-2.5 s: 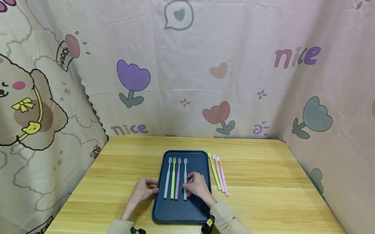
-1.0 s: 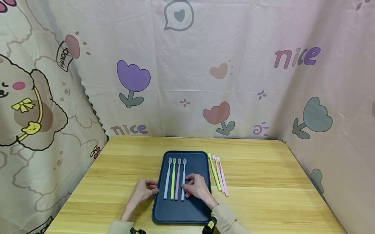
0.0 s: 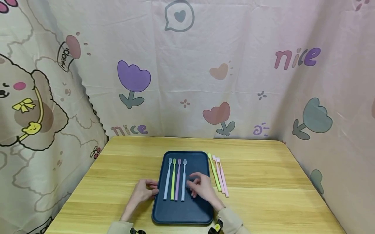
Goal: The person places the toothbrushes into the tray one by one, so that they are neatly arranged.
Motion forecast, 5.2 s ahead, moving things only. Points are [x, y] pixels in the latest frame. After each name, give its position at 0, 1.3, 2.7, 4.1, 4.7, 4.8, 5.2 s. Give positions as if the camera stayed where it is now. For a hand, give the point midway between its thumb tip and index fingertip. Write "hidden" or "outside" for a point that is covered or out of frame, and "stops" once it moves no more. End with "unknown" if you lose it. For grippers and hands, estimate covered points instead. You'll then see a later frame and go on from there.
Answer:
right hand: [185, 181] [222, 176] [222, 181] [223, 181] [223, 179] [223, 179] [222, 176]

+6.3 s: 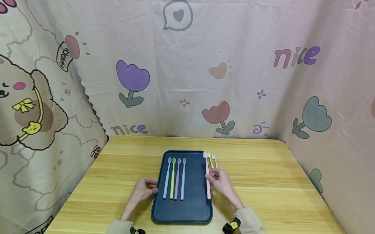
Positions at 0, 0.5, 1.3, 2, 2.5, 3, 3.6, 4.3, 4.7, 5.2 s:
pink toothbrush: [207, 175] [199, 177] [193, 179] [190, 179] stops
right hand: [203, 176] [195, 178] [189, 180] [186, 181] [185, 181] [186, 181] [185, 183] [185, 182] [205, 174] [217, 173]

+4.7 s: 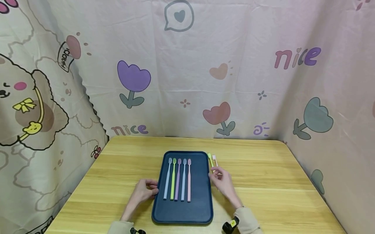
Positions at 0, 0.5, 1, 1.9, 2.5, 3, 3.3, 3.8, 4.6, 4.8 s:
right hand: [206, 175] [218, 174] [217, 175] [218, 178] [218, 180] [219, 180] [219, 179] [219, 178] [210, 179] [208, 179]

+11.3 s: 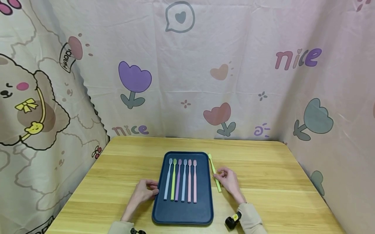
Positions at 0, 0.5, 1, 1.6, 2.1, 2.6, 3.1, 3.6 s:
right hand: [213, 175] [213, 177] [213, 179] [212, 181] [213, 180] [213, 180] [210, 180] [203, 181]

